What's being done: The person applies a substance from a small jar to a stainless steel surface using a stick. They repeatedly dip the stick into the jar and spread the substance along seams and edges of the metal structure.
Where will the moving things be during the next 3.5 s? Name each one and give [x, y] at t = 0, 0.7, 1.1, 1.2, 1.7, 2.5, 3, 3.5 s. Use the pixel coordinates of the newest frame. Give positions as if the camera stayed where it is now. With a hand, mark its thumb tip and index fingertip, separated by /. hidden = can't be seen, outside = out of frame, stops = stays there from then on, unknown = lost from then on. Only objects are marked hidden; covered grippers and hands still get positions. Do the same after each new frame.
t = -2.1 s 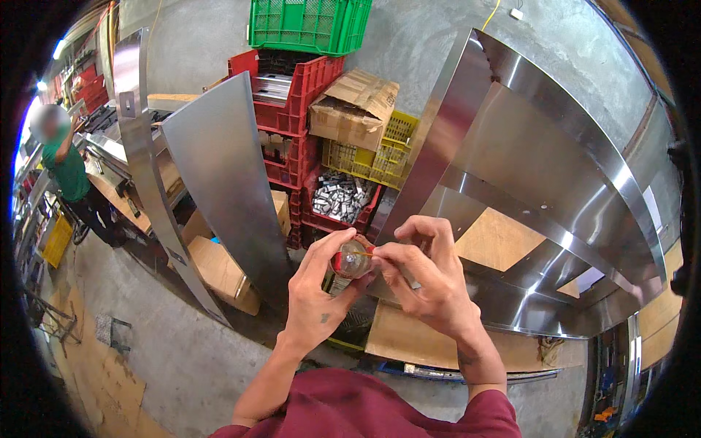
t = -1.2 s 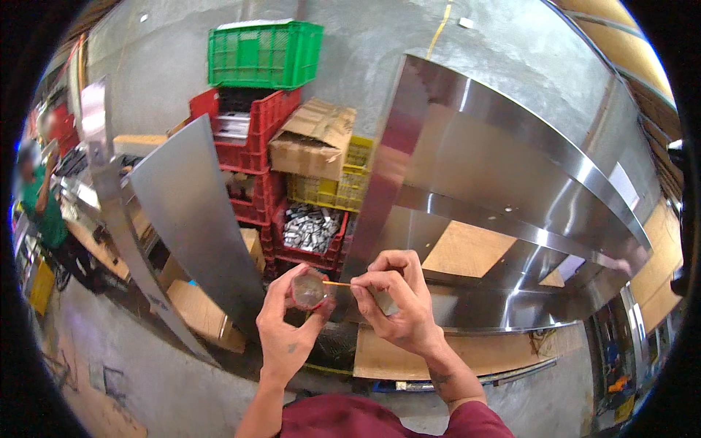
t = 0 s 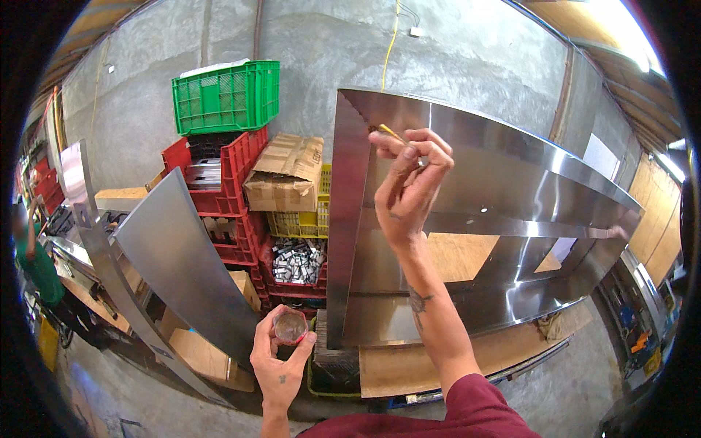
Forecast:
right hand: [398, 148]/[408, 142] [393, 147]/[406, 143] [389, 149]/[402, 144] [388, 149]/[401, 144] stops

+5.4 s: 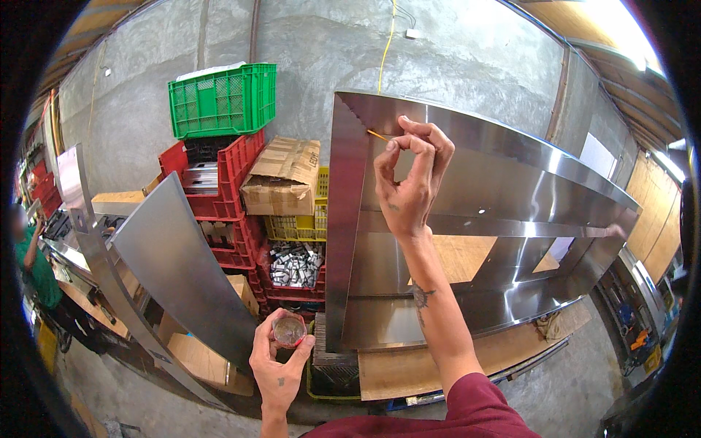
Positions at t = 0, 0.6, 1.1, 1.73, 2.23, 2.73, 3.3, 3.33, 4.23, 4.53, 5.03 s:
thin yellow applicator stick: [379, 136] [384, 137] [382, 137] [295, 318] [309, 303] [386, 143] [385, 146] [385, 144] [385, 139] stops
right hand: [385, 147]/[395, 144] [392, 148]/[399, 146] [398, 152]/[401, 145] [312, 325]/[305, 314] [326, 300]/[325, 288] [395, 154]/[404, 152] [391, 156]/[400, 155] [391, 156]/[400, 155] [392, 150]/[401, 145] stops

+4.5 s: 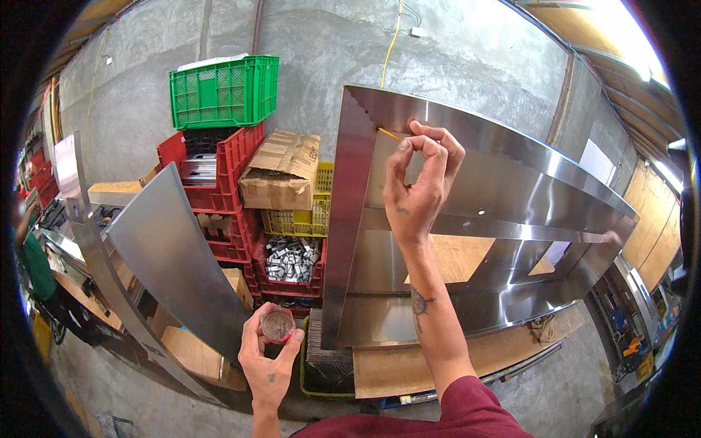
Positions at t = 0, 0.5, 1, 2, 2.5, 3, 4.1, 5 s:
small clear jar with red label: [277, 325] [276, 327] [275, 328] [279, 327] [295, 322] [308, 322] [316, 334] [308, 332]
thin yellow applicator stick: [390, 134] [390, 133] [387, 136] [393, 136] [309, 319] [364, 263] [361, 135] [367, 170]
left hand: [298, 332]/[267, 306] [298, 333]/[266, 308] [297, 336]/[267, 310] [301, 333]/[271, 307] [309, 332]/[286, 300] [330, 332]/[299, 304] [337, 336]/[302, 318] [329, 334]/[293, 319]
right hand: [396, 148]/[406, 143] [393, 148]/[405, 143] [391, 149]/[403, 143] [401, 148]/[412, 145] [326, 325]/[327, 314] [377, 266]/[382, 261] [376, 143]/[357, 145] [380, 172]/[369, 169]

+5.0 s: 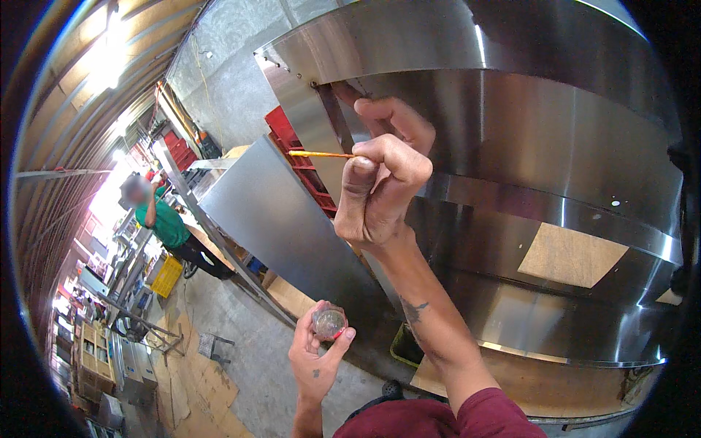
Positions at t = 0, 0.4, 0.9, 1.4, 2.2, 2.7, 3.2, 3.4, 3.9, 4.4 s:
thin yellow applicator stick: [324, 154] [316, 137] [366, 165] [358, 94] [346, 91] [346, 88] [347, 85] [349, 86] [345, 86] [383, 179]
right hand: [332, 158]/[350, 146] [327, 135]/[343, 137] [386, 165]/[388, 157] [378, 115]/[378, 112] [372, 101]/[370, 100] [368, 98]/[363, 98] [366, 88]/[361, 89] [370, 91]/[362, 92] [364, 90]/[358, 93] [403, 196]/[402, 191]

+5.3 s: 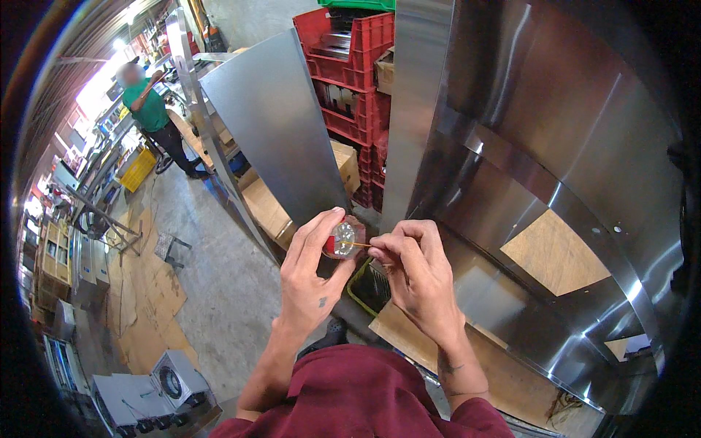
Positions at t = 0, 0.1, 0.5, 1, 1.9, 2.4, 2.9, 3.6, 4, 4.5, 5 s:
small clear jar with red label: [344, 238] [344, 239] [363, 253] [351, 262] [312, 283] [312, 281] [313, 280] [312, 280] [316, 282] [347, 288] [333, 283]
thin yellow applicator stick: [360, 244] [364, 249] [373, 274] [427, 246] [396, 262] [395, 262] [394, 261] [395, 261] [400, 267] [359, 286] [406, 263]
left hand: [350, 255]/[340, 211] [351, 255]/[340, 214] [364, 271]/[361, 229] [367, 276]/[347, 241] [330, 293]/[304, 263] [330, 292]/[305, 260] [330, 290]/[305, 258] [331, 291]/[305, 260] [333, 293]/[311, 263] [353, 300]/[347, 267] [344, 296]/[332, 266]
right hand: [373, 257]/[379, 242] [379, 262]/[383, 246] [387, 285]/[391, 270] [442, 251]/[440, 252] [407, 263]/[409, 262] [404, 262]/[406, 261] [402, 262]/[404, 261] [403, 260]/[406, 259] [409, 270]/[411, 270] [363, 295]/[368, 285] [416, 270]/[417, 270]

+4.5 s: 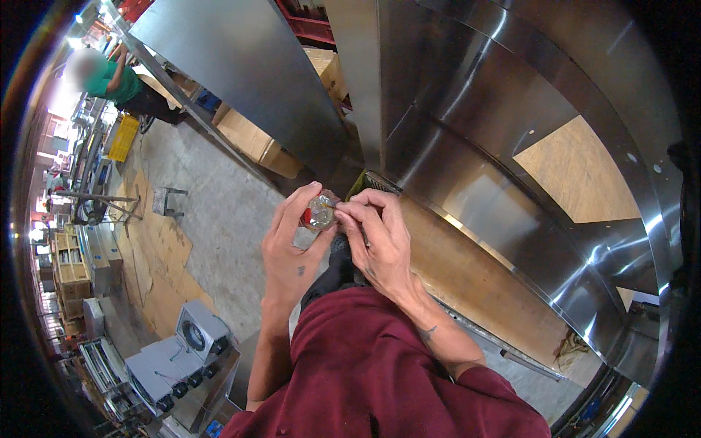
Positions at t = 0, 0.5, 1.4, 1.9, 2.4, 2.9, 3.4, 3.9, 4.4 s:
small clear jar with red label: [319, 212] [302, 208] [285, 208] [283, 208] [284, 208] [283, 210] [281, 213] [284, 216] [302, 192]
thin yellow applicator stick: [332, 208] [396, 173] [387, 177] [387, 175] [386, 177] [386, 175] [386, 177] [400, 185] [374, 205]
left hand: [329, 226]/[315, 186] [319, 221]/[298, 186] [300, 221]/[275, 186] [299, 221]/[275, 184] [299, 221]/[273, 185] [301, 224]/[276, 188] [301, 227]/[275, 192] [302, 228]/[278, 194] [313, 209]/[303, 171]
right hand: [340, 219]/[343, 207] [410, 181]/[412, 181] [395, 176]/[398, 173] [396, 182]/[395, 174] [392, 176]/[395, 173] [396, 180]/[393, 172] [391, 175]/[395, 172] [410, 182]/[414, 181] [386, 215]/[389, 214]

